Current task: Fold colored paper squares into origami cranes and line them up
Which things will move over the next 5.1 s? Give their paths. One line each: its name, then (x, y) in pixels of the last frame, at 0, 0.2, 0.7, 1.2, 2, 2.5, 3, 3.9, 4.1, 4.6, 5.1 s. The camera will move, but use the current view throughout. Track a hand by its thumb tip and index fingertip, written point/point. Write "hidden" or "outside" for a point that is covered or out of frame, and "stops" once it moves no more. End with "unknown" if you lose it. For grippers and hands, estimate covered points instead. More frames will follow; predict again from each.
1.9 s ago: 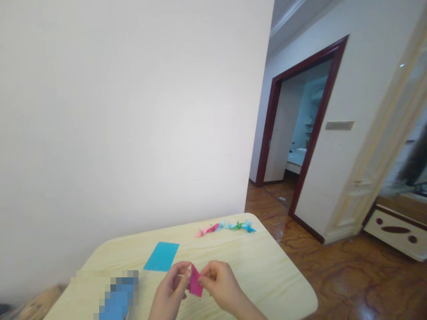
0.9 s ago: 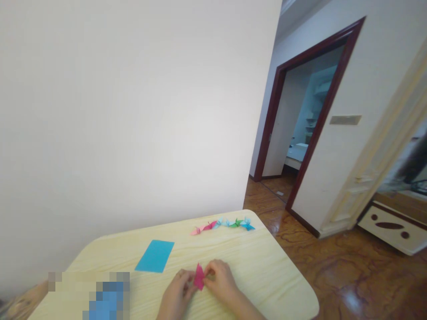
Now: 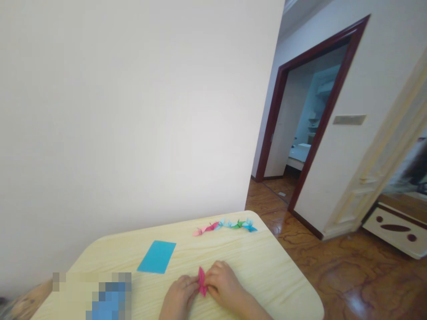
magenta origami paper being folded: (202, 281) (203, 286) (202, 279) (203, 282) (203, 279) (201, 277) (201, 276) (202, 276) (202, 275) (199, 278) (193, 282)
left hand: (199, 292)/(207, 287) (195, 296)/(206, 288) (200, 291)/(206, 284) (202, 276)/(202, 286) (202, 290)/(207, 284) (197, 280)/(199, 277) (194, 274)/(196, 277) (189, 290)/(204, 266) (187, 289)/(205, 267) (191, 288)/(197, 269) (187, 298)/(190, 277)
right hand: (207, 289)/(203, 291) (207, 294)/(202, 296) (208, 280)/(202, 286) (206, 275)/(204, 279) (209, 281)/(205, 281) (206, 271)/(205, 274) (206, 267)/(205, 270) (201, 275)/(208, 270) (202, 280)/(207, 269) (207, 294)/(212, 280) (195, 287)/(194, 288)

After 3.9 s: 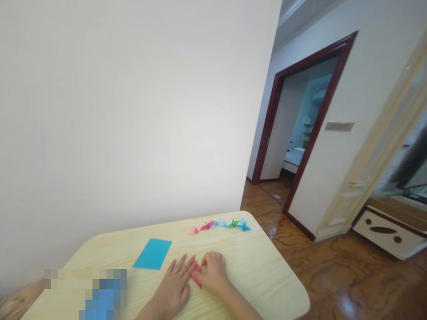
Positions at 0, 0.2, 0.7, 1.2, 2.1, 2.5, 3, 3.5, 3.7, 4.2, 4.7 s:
magenta origami paper being folded: (196, 273) (196, 272) (194, 275) (187, 278) (189, 276) (188, 277) (189, 277) (191, 277) (193, 281) (192, 282) (191, 285)
left hand: (184, 286)/(199, 263) (182, 285)/(199, 264) (185, 284)/(192, 266) (182, 293)/(185, 273) (186, 279)/(187, 282) (184, 277)/(185, 281) (184, 274)/(184, 274) (184, 274)/(185, 273) (187, 280)/(192, 278) (188, 295)/(195, 288) (182, 297)/(193, 290)
right hand: (196, 272)/(202, 267) (196, 277)/(202, 266) (201, 290)/(207, 276) (190, 283)/(189, 283) (194, 277)/(192, 281) (195, 275)/(194, 280) (191, 275)/(196, 269) (198, 278)/(197, 271) (196, 292)/(195, 284) (199, 289)/(195, 287) (197, 294)/(187, 282)

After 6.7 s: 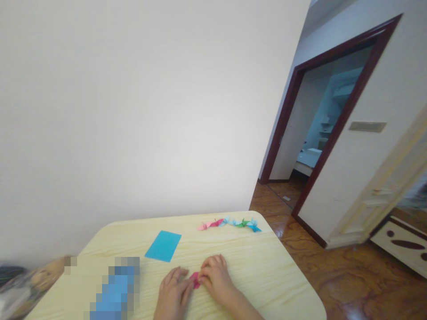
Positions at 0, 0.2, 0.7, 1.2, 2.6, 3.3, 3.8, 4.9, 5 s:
left hand: (194, 284)/(196, 279) (189, 282)/(195, 279) (188, 283)/(195, 278) (189, 283)/(196, 277) (188, 279)/(194, 269) (193, 286)/(200, 280) (195, 276)/(197, 281) (193, 272)/(193, 276) (192, 273)/(193, 276)
right hand: (199, 278)/(198, 281) (198, 280)/(197, 282) (201, 276)/(200, 280) (200, 277)/(203, 279) (202, 281)/(198, 278) (203, 271)/(202, 269) (201, 278)/(201, 279) stops

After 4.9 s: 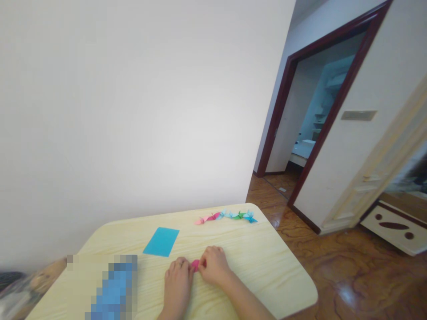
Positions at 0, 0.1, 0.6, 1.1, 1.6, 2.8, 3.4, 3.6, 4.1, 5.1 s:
magenta origami paper being folded: (195, 266) (195, 265) (196, 265) (197, 265) (197, 264) (196, 274) (196, 273) (197, 271) (198, 271) (200, 268)
left hand: (191, 265)/(192, 268) (191, 265)/(192, 268) (192, 267)/(193, 268) (190, 266)/(193, 267) (191, 264)/(193, 267) (194, 276)/(202, 275) (196, 274)/(200, 273) (197, 273)/(199, 273) (185, 292)/(200, 275) (197, 269)/(198, 271)
right hand: (202, 264)/(201, 268) (201, 264)/(201, 268) (197, 265)/(202, 264) (199, 264)/(202, 260) (200, 265)/(202, 259) (201, 271)/(200, 273) (200, 268)/(201, 269) (200, 268)/(201, 270) (199, 272)/(204, 261) (211, 266)/(208, 261)

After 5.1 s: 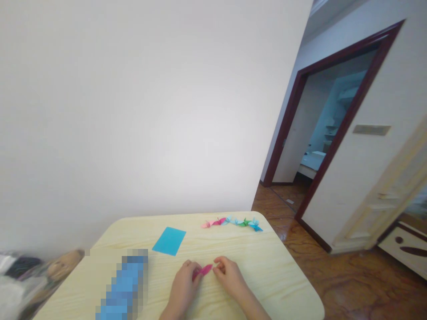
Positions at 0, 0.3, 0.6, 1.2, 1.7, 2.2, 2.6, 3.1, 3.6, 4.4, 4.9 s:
magenta origami paper being folded: (205, 270) (202, 268) (204, 266) (205, 264) (205, 262) (204, 260) (202, 257) (199, 256) (199, 255) (202, 260) (205, 262)
left hand: (202, 271)/(203, 274) (205, 266)/(203, 272) (205, 264)/(204, 264) (205, 265)/(203, 268) (207, 266)/(205, 271) (207, 265)/(205, 268) (205, 263)/(204, 261) (204, 262)/(203, 259) (205, 261)/(203, 259) (204, 262)/(203, 257) (206, 263)/(195, 262)
right hand: (216, 270)/(213, 264) (204, 268)/(204, 266) (204, 268)/(207, 264) (209, 266)/(209, 265) (210, 264)/(209, 265) (211, 267)/(209, 267) (209, 267)/(204, 264) (208, 268)/(199, 264) (207, 262)/(204, 262) (207, 260)/(204, 260) (207, 261)/(204, 257)

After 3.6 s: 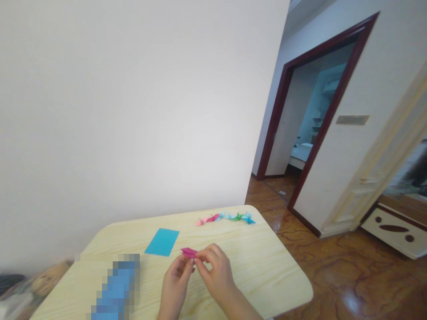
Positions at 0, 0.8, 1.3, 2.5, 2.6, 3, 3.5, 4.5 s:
magenta origami paper being folded: (191, 253) (194, 258) (197, 260) (199, 260) (199, 259) (197, 260) (199, 262) (198, 255)

